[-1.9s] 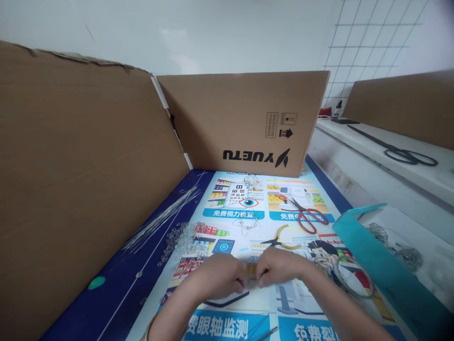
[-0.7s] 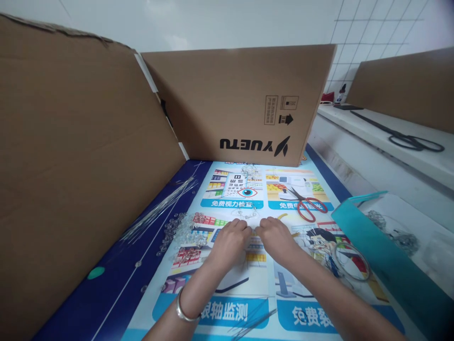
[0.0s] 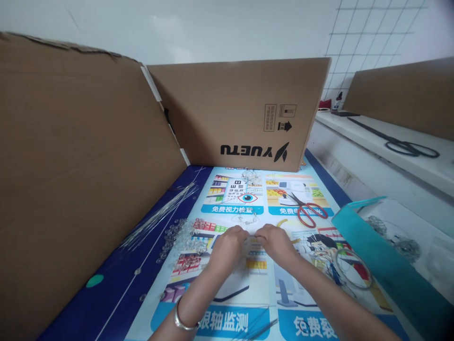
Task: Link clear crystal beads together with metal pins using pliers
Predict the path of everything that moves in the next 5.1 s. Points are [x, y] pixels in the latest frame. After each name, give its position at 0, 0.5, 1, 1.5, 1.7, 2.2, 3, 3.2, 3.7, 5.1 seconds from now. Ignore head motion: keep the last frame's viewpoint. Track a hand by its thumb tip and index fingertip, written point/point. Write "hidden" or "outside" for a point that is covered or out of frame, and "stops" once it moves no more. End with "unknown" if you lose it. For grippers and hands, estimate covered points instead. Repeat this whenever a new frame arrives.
thin metal pin: [252, 236] [250, 234] [252, 235] [252, 236] [252, 236] [246, 265] [244, 265] hidden hidden hidden
thin metal pin: hidden hidden hidden hidden hidden hidden hidden [244, 264] [248, 254] [251, 242]
left hand: [242, 240]/[246, 243] [244, 238]/[249, 236] [250, 236]/[250, 236] [253, 235]/[251, 236] [254, 234]/[252, 235] [245, 240]/[246, 238] [242, 251]/[246, 247] [240, 262]/[246, 262] [240, 255]/[240, 263] [240, 250]/[244, 252]
right hand: [261, 237]/[258, 242] [255, 236]/[254, 237] [253, 234]/[254, 236] [253, 234]/[255, 237] [253, 233]/[255, 236] [256, 275]/[258, 279] [248, 301]/[248, 305] [256, 289]/[255, 287] [258, 261]/[256, 263] [263, 247]/[260, 252]

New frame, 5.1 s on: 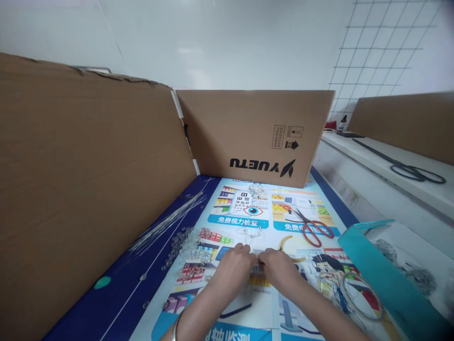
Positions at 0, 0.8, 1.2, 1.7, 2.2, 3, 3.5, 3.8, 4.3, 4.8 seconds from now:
thin metal pin: [256, 257] [255, 252] [256, 252] [256, 252] [248, 279] [248, 279] hidden hidden hidden hidden
thin metal pin: hidden hidden hidden hidden hidden hidden [255, 292] [255, 295] [255, 292] [256, 273]
left hand: [245, 263]/[249, 267] [250, 253]/[252, 254] [256, 252]/[253, 254] [258, 251]/[254, 254] [241, 263]/[247, 259] [247, 256]/[248, 259] [249, 296]/[255, 302] [246, 307]/[253, 309] [244, 298]/[248, 306] [247, 272]/[247, 279]
right hand: [267, 263]/[264, 268] [258, 253]/[259, 254] [258, 249]/[259, 252] [258, 249]/[259, 254] [266, 307]/[267, 307] [263, 338]/[263, 334] [273, 311]/[271, 312] [273, 312]/[268, 315] [269, 309]/[262, 312] [265, 283]/[261, 286]

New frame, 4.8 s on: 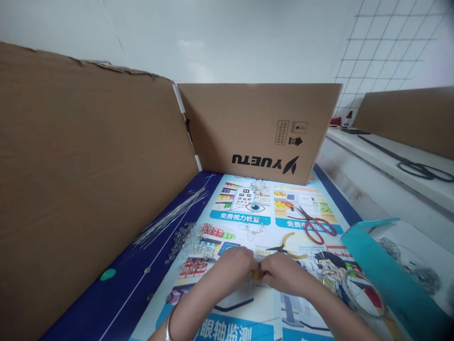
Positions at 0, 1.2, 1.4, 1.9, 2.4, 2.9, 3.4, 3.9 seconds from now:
thin metal pin: [258, 269] [260, 249] [260, 249] [261, 250] [260, 250] [260, 255] [252, 280] [252, 280]
left hand: [249, 268]/[249, 274] [251, 252]/[255, 253] [254, 252]/[255, 252] [260, 252]/[256, 253] [260, 249]/[256, 252] [260, 254]/[257, 255] [250, 269]/[255, 272] [250, 259]/[253, 266]
right hand: [267, 279]/[263, 281] [265, 252]/[264, 253] [263, 250]/[264, 251] [261, 248]/[264, 251] [261, 248]/[264, 252] [262, 252]/[264, 256] [270, 321]/[267, 325] [266, 318]/[266, 319]

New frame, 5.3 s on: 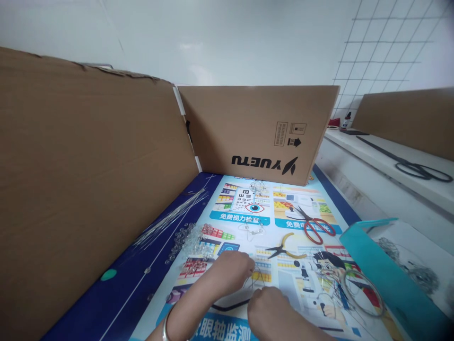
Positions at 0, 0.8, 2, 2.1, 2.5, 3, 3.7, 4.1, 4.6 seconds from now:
left hand: [249, 270]/[247, 276] [248, 282]/[246, 288] [247, 254]/[249, 258] [247, 254]/[249, 257] [253, 258]/[252, 263] [252, 262]/[256, 266] [248, 250]/[256, 253] [258, 254]/[257, 255] [262, 252]/[259, 252]
right hand: [260, 314]/[260, 322] [255, 321]/[255, 325] [270, 262]/[269, 269] [271, 260]/[271, 267] [278, 261]/[271, 265] [276, 260]/[270, 264] [266, 250]/[262, 250] [264, 244]/[262, 243] [264, 243]/[263, 243]

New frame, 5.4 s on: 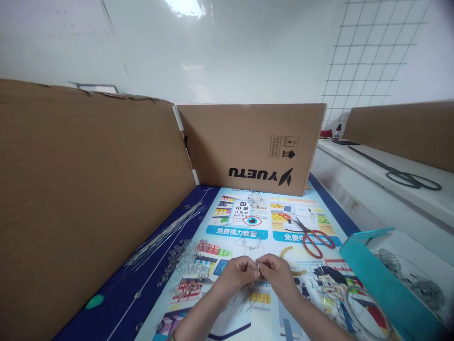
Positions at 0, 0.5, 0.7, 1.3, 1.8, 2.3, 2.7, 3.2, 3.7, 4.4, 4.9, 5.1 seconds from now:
yellow-handled pliers: [289, 260] [289, 260] [289, 260] [289, 260] [289, 260] [289, 260] [289, 260] [289, 260] [283, 269] [282, 267] [292, 262] [292, 238]
thin metal pin: [256, 271] [256, 271] [260, 271] [258, 269] [257, 268] [255, 270] [253, 275] [256, 271] [259, 217] [244, 214] [249, 217] [268, 229]
left hand: [261, 272]/[257, 273] [260, 274]/[255, 277] [263, 273]/[257, 278] [265, 274]/[257, 278] [261, 274]/[256, 276] [254, 273]/[252, 276] [252, 276]/[252, 280] [256, 271]/[259, 268] [256, 217]/[256, 215] [241, 215]/[244, 215] [245, 217]/[251, 220] [264, 228]/[269, 235]
right hand: [260, 265]/[257, 264] [261, 270]/[255, 271] [263, 270]/[257, 271] [261, 268]/[258, 268] [260, 264]/[260, 267] [258, 266]/[257, 269] [258, 273]/[255, 274] [260, 270]/[259, 273] [289, 285]/[279, 250] [294, 274]/[289, 263] [302, 270]/[300, 265] [293, 245]/[292, 250]

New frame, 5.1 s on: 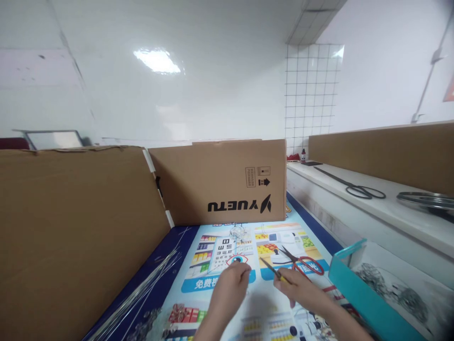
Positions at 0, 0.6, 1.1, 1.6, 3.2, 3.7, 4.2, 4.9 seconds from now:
yellow-handled pliers: [278, 275] [278, 272] [278, 274] [282, 269] [278, 275] [280, 274] [275, 284] [271, 292]
thin metal pin: [250, 270] [266, 283] [268, 284] [270, 279] hidden [249, 266] [257, 279] [249, 291]
left hand: [247, 270]/[253, 278] [261, 285]/[266, 290] [266, 288]/[265, 291] [266, 280]/[272, 283] unknown
right hand: [279, 284]/[280, 290] [268, 287]/[270, 284] [268, 292]/[271, 289] [271, 283]/[273, 279] [278, 280]/[273, 268] [283, 276]/[277, 266] [280, 287]/[273, 276] [276, 289]/[270, 282]

